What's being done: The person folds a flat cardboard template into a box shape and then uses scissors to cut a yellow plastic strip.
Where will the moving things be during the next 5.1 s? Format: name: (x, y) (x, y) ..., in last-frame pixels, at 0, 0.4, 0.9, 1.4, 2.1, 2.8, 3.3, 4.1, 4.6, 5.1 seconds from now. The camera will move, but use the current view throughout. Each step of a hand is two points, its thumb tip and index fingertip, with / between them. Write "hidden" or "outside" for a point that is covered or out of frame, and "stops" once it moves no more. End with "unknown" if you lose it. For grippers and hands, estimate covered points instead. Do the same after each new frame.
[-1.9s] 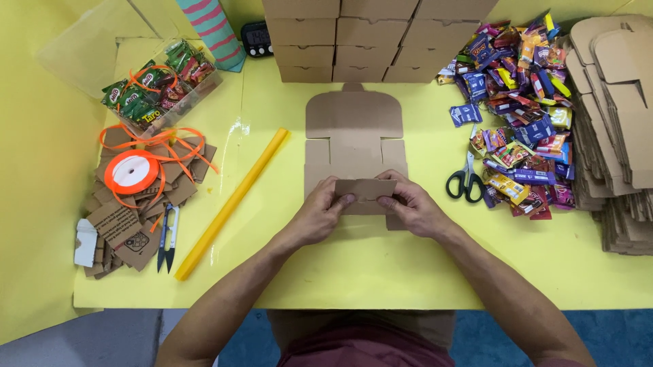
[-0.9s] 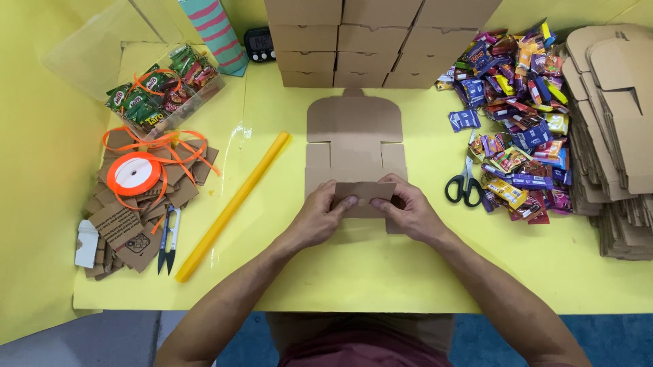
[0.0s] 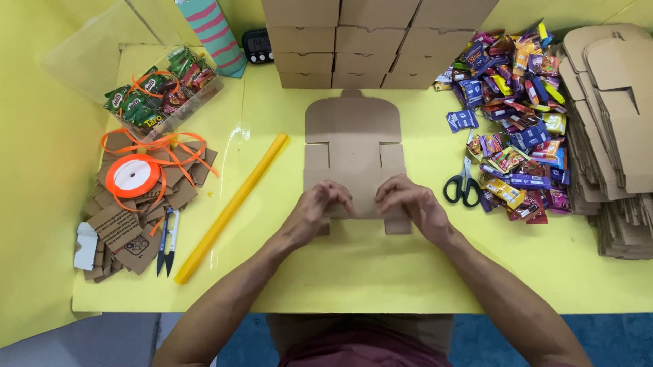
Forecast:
brown cardboard box template: (355, 168) (354, 182) (354, 182) (353, 183) (350, 183) (350, 184) (348, 185) (351, 175) stops
left hand: (325, 182)/(351, 213) (300, 194)/(300, 181) (303, 225)/(312, 188) (319, 234)/(335, 199) (316, 234)/(317, 219) (317, 232)/(328, 229) (324, 236)/(332, 229) (331, 218)/(335, 188) (339, 212)/(329, 199) (337, 208)/(336, 205)
right hand: (430, 192)/(377, 215) (389, 221)/(389, 219) (416, 212)/(399, 181) (391, 229)/(378, 204) (382, 215)/(378, 210) (374, 230)/(384, 216) (371, 232)/(383, 216) (378, 213)/(377, 188) (376, 208)/(384, 195) (376, 206)/(379, 203)

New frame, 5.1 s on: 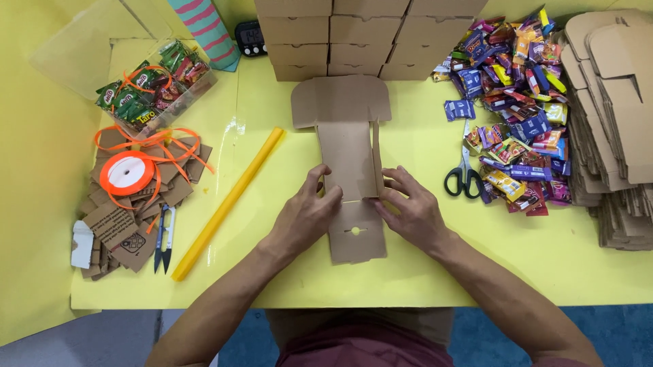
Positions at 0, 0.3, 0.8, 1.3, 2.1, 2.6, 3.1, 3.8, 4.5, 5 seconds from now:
brown cardboard box template: (348, 166) (348, 167) (347, 167) (346, 150) (346, 147) (347, 148) (347, 148) (348, 148) (359, 160) (358, 162)
left hand: (335, 201)/(334, 199) (310, 218)/(327, 200) (316, 225)/(325, 202) (333, 205)/(328, 200) (344, 212)/(335, 185) (342, 210)/(340, 195) (343, 207)/(340, 201) (353, 221)/(350, 175) (334, 202)/(328, 149) (328, 207)/(332, 147)
right hand: (375, 199)/(377, 196) (386, 209)/(380, 195) (382, 217)/(382, 195) (383, 195)/(381, 193) (377, 201)/(369, 183) (361, 204)/(366, 190) (359, 205)/(363, 199) (356, 210)/(360, 200) (382, 188)/(391, 144) (381, 190)/(372, 165)

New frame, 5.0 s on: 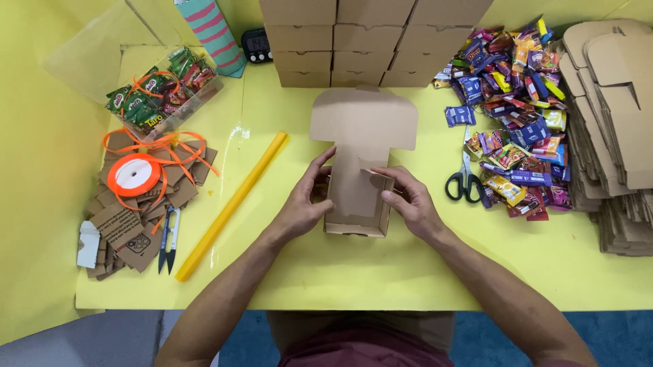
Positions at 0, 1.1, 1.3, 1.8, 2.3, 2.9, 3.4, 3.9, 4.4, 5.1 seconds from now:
brown cardboard box template: (360, 165) (359, 172) (359, 171) (361, 174) (374, 172) (372, 169) (369, 167) (370, 169) (376, 178) (378, 182)
left hand: (330, 209)/(335, 150) (335, 184)/(350, 178) (335, 183)/(350, 178) (328, 177)/(320, 174) (351, 244)/(339, 160) (356, 230)/(323, 155) (351, 219)/(316, 157) (355, 221)/(329, 168) (363, 226)/(340, 174) (363, 226)/(339, 181)
right hand: (382, 193)/(374, 168) (388, 181)/(371, 178) (389, 180)/(373, 177) (390, 181)/(395, 172) (402, 170)/(399, 170) (406, 170)/(396, 164) (404, 173)/(416, 147) (412, 180)/(397, 164) (419, 169)/(414, 180) (418, 172)/(417, 155)

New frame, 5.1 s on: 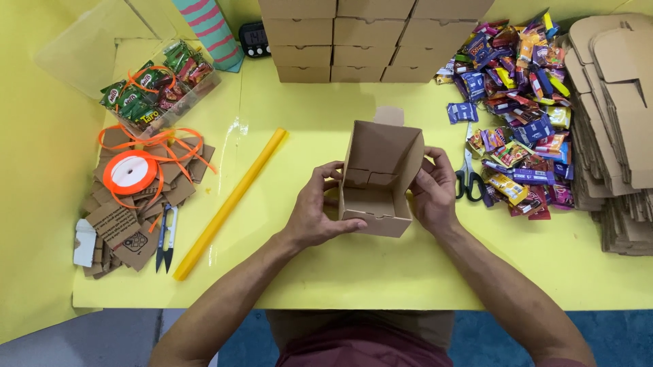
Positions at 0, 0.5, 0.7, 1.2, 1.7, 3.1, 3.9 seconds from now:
brown cardboard box template: (379, 180) (375, 196) (371, 187) (364, 172) (368, 129) (365, 99) (365, 99)
left hand: (363, 225)/(339, 179) (364, 220)/(338, 153) (362, 216)/(341, 152) (352, 204)/(335, 143) (354, 157)/(339, 102) (350, 132)/(328, 86) (349, 132)/(331, 89)
right hand: (419, 170)/(418, 152) (400, 182)/(398, 169) (411, 186)/(395, 153) (372, 204)/(389, 143) (376, 161)/(400, 103) (370, 129)/(392, 82) (370, 130)/(400, 80)

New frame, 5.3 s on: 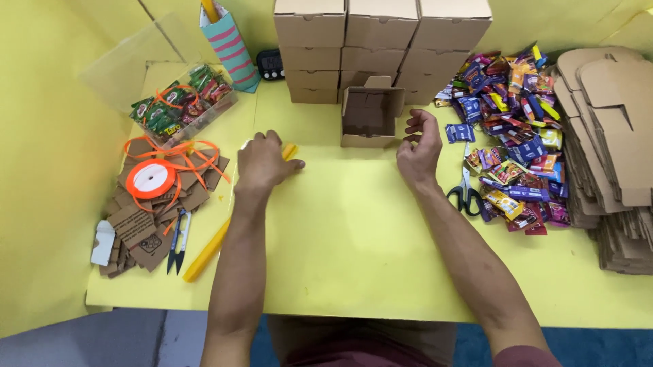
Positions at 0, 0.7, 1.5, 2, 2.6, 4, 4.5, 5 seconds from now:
yellow plastic strip: (237, 212) (243, 204) (287, 207) stops
black-handled scissors: (465, 188) (465, 188) (465, 188) (465, 188) (465, 188) (465, 188) (461, 185) (440, 176)
left hand: (300, 167)/(277, 148) (302, 153)/(300, 150) (361, 170)/(352, 172) (358, 180)/(352, 174) (356, 181)/(353, 187) (357, 182)/(354, 183) (355, 182)/(356, 183) (357, 181)/(358, 177)
right hand: (410, 149)/(411, 113) (419, 141)/(427, 116) (365, 162)/(364, 175) (365, 171)/(361, 174) (365, 177)/(360, 172) (362, 176)/(361, 176) (463, 193)/(470, 193) (434, 197)/(442, 180)

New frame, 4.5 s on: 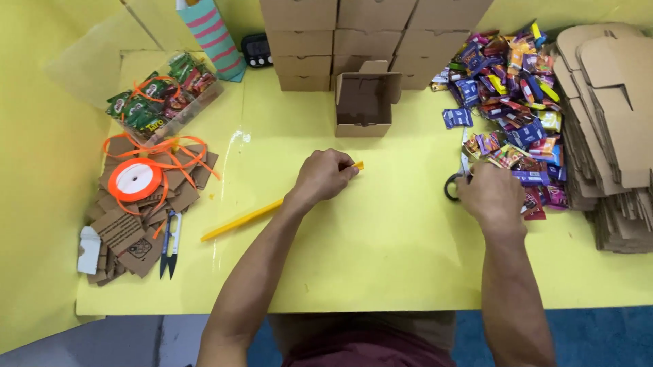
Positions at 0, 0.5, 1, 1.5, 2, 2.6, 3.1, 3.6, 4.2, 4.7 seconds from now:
black-handled scissors: (462, 173) (442, 166) (394, 189) (373, 184) (370, 182) stops
right hand: (463, 181)/(470, 181) (434, 187)/(442, 168) (391, 214)/(386, 200) (365, 202)/(367, 200) (360, 201)/(363, 198) (361, 200)/(366, 197) (363, 202)/(365, 198) (361, 196)/(360, 192) (359, 198)/(362, 198) (359, 190)/(362, 196)

